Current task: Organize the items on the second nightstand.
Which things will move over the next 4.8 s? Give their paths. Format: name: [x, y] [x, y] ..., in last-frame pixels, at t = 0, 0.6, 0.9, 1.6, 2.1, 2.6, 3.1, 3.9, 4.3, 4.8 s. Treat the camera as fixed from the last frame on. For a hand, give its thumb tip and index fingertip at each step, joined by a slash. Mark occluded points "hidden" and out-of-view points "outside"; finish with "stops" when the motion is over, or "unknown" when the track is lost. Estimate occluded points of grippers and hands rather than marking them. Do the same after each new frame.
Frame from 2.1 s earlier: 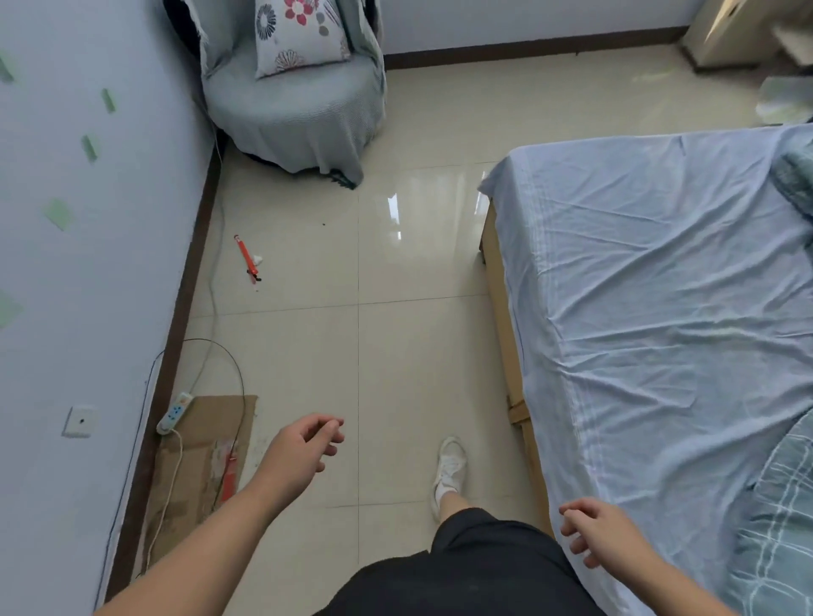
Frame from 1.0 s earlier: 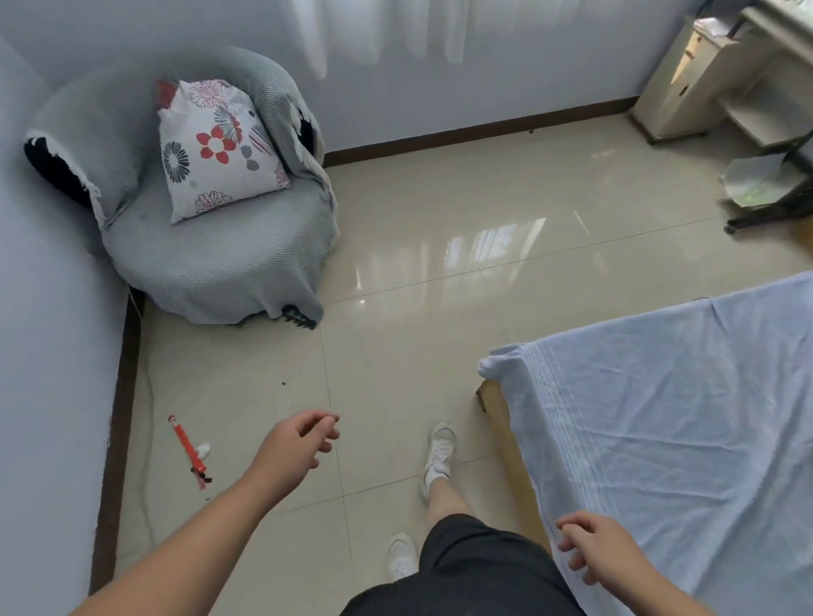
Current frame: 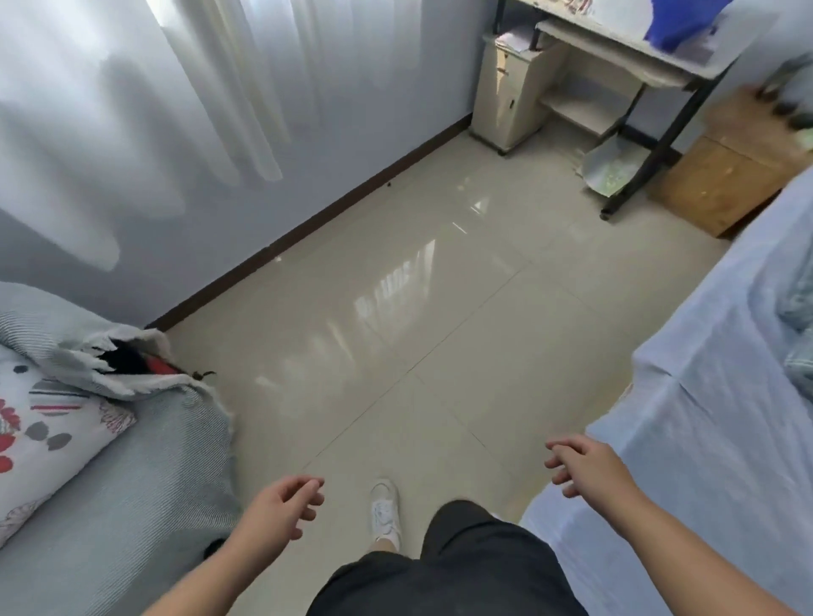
left hand: [313, 488]/[323, 490] [492, 275]/[499, 281] [521, 239]/[526, 245] [652, 107]/[656, 113] [688, 99]/[693, 103] [742, 85]/[747, 88] outside outside outside outside/[812, 111]
right hand: [563, 455]/[549, 452] [642, 462]/[630, 462] [709, 312]/[697, 310] [737, 253]/[727, 252] outside outside outside outside outside [806, 139]/outside

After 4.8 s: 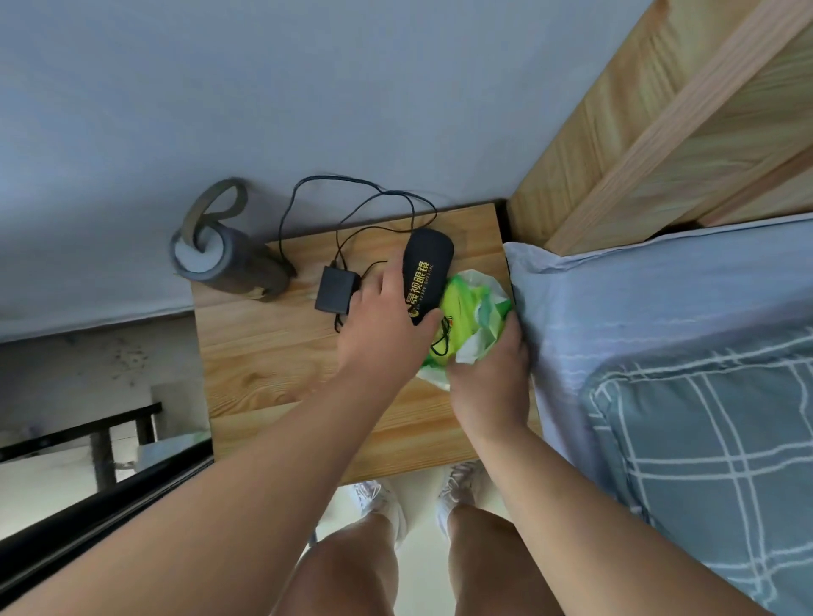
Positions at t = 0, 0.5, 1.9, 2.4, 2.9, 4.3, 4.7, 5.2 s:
green tissue pack: [467, 321] [456, 277] [482, 241] [486, 252] stops
black glasses case: [426, 276] [400, 294] [425, 269] stops
black charger with cable: [337, 290] [337, 290] [333, 275] [329, 281] [345, 317] [363, 262] stops
gray water bottle with strap: [229, 260] [229, 260] [229, 260] [229, 260] [229, 260] [229, 260] [229, 260] [260, 240]
left hand: [438, 308]/[395, 244] [410, 304]/[385, 276] [366, 309]/[350, 252] [362, 310]/[338, 256] [356, 335]/[331, 292] [344, 296]/[342, 261] [276, 323]/[237, 318] [310, 264]/[258, 221]
right hand: [456, 359]/[512, 307] [476, 309]/[496, 238] [450, 279]/[458, 236] [400, 343]/[407, 355] [348, 283]/[335, 294] [368, 298]/[364, 246] [407, 329]/[402, 283] [469, 399]/[453, 388]

